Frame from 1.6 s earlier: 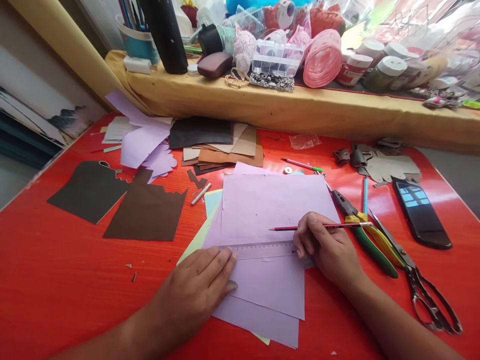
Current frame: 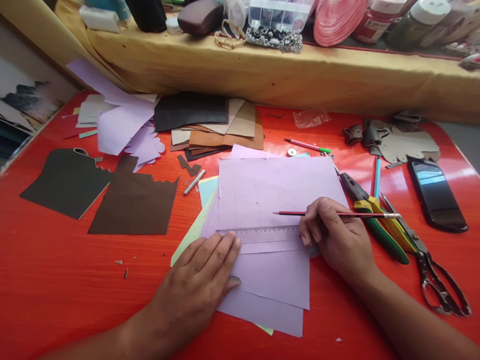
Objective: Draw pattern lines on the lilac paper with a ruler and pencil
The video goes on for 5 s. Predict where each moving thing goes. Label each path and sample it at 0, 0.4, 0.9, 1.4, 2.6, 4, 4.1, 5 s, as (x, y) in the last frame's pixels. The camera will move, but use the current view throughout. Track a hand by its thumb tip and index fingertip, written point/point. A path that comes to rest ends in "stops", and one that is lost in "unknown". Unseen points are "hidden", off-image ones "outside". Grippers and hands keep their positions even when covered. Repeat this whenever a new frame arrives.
clear plastic ruler: (266, 236) (267, 235) (267, 236) (268, 235) (267, 235) (256, 239) (255, 239) (252, 238)
red pencil with eraser tip: (336, 214) (336, 214) (334, 212) (333, 212) (332, 212) (270, 213) (268, 211) (263, 209)
right hand: (319, 197)/(310, 222) (317, 196)/(309, 221) (316, 195)/(307, 221) (315, 195)/(307, 219) (313, 196)/(305, 220) (248, 196)/(252, 229) (244, 195)/(251, 228) (241, 194)/(247, 226)

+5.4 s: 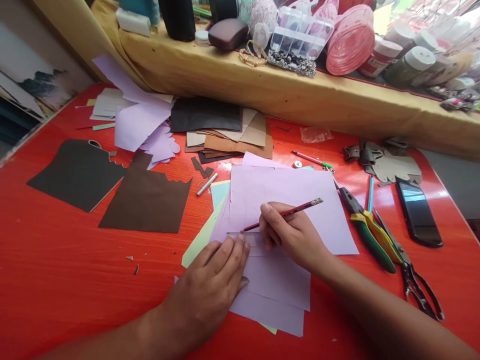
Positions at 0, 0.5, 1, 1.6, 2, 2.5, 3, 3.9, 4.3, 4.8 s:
clear plastic ruler: (262, 242) (275, 242) (277, 242) (267, 243) (264, 245) (264, 245) (265, 244) (261, 268) stops
red pencil with eraser tip: (282, 215) (314, 215) (319, 219) (291, 219) (279, 218) (279, 219) (297, 217) (288, 236) stops
left hand: (246, 274)/(250, 247) (246, 270)/(251, 245) (247, 270)/(251, 246) (245, 271)/(251, 246) (246, 272)/(251, 246) (245, 271)/(251, 247) (244, 272)/(251, 250) (241, 290)/(246, 292) stops
right hand: (259, 202)/(266, 236) (291, 202)/(295, 233) (298, 204)/(301, 235) (267, 205)/(269, 233) (257, 206)/(259, 234) (257, 206)/(259, 234) (282, 200)/(279, 229) (269, 223)/(260, 242) (268, 221)/(259, 242) (265, 223)/(258, 244)

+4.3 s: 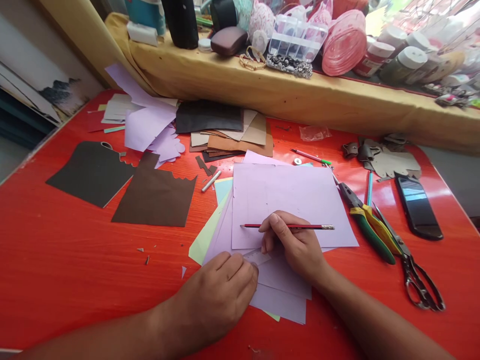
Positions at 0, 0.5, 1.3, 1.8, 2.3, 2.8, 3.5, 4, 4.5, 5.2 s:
clear plastic ruler: (263, 258) (264, 258) (264, 257) (264, 258) (267, 253) (268, 253) (275, 257) stops
red pencil with eraser tip: (287, 226) (286, 227) (287, 226) (292, 226) (321, 217) (323, 232) (335, 251) (332, 244) (328, 206) (330, 207)
left hand: (245, 279)/(251, 279) (243, 278)/(251, 279) (245, 277)/(252, 277) (248, 278)/(254, 275) (249, 277)/(256, 271) (246, 275)/(256, 276) (246, 269)/(257, 266) (242, 250)/(253, 240) (243, 246)/(253, 235) (238, 240)/(250, 238)
right hand: (270, 212)/(261, 233) (267, 214)/(261, 235) (268, 213)/(261, 234) (274, 212)/(266, 233) (311, 197)/(300, 226) (311, 214)/(297, 238) (319, 236)/(310, 272) (322, 225)/(309, 258) (326, 185)/(313, 210) (325, 191)/(312, 214)

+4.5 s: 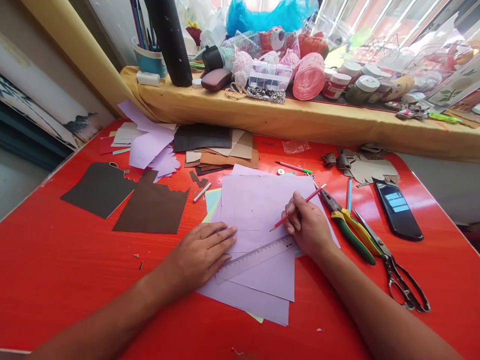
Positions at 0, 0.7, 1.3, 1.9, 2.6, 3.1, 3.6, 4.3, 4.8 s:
clear plastic ruler: (258, 258) (258, 258) (258, 258) (258, 258) (260, 255) (263, 265) (258, 280) (248, 284) (244, 283)
left hand: (227, 249)/(236, 239) (220, 242)/(231, 240) (224, 244)/(228, 248) (218, 234)/(224, 235) (239, 272)/(239, 253) (225, 272)/(241, 264) (222, 288)/(239, 273) (214, 290)/(234, 273) (225, 259)/(241, 251)

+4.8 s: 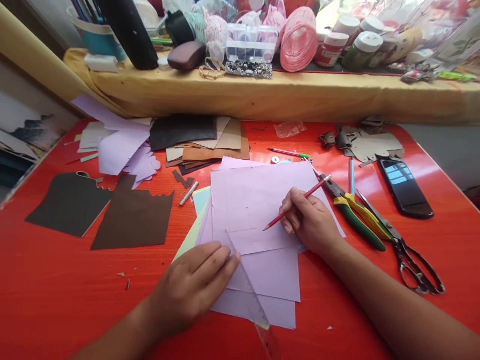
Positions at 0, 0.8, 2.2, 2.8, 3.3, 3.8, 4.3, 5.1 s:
clear plastic ruler: (245, 293) (254, 282) (256, 276) stops
left hand: (220, 270)/(238, 257) (244, 273)/(247, 247) stops
right hand: (291, 186)/(285, 211) (291, 190)/(284, 216) (290, 191)/(283, 216) stops

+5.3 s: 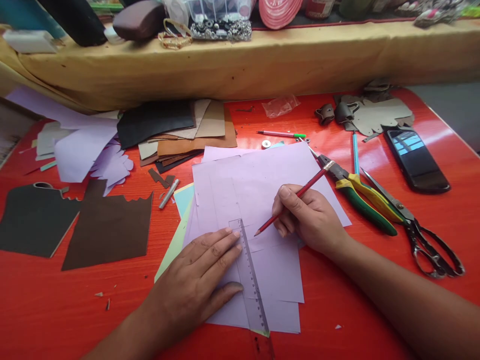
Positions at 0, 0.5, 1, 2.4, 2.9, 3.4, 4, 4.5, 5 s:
right hand: (278, 185)/(277, 216) (279, 186)/(277, 216) (278, 186)/(277, 216) (276, 186)/(275, 216) (276, 188)/(275, 217) (271, 191)/(273, 220) (268, 193)/(267, 217) (265, 196)/(264, 217) (264, 196)/(265, 219)

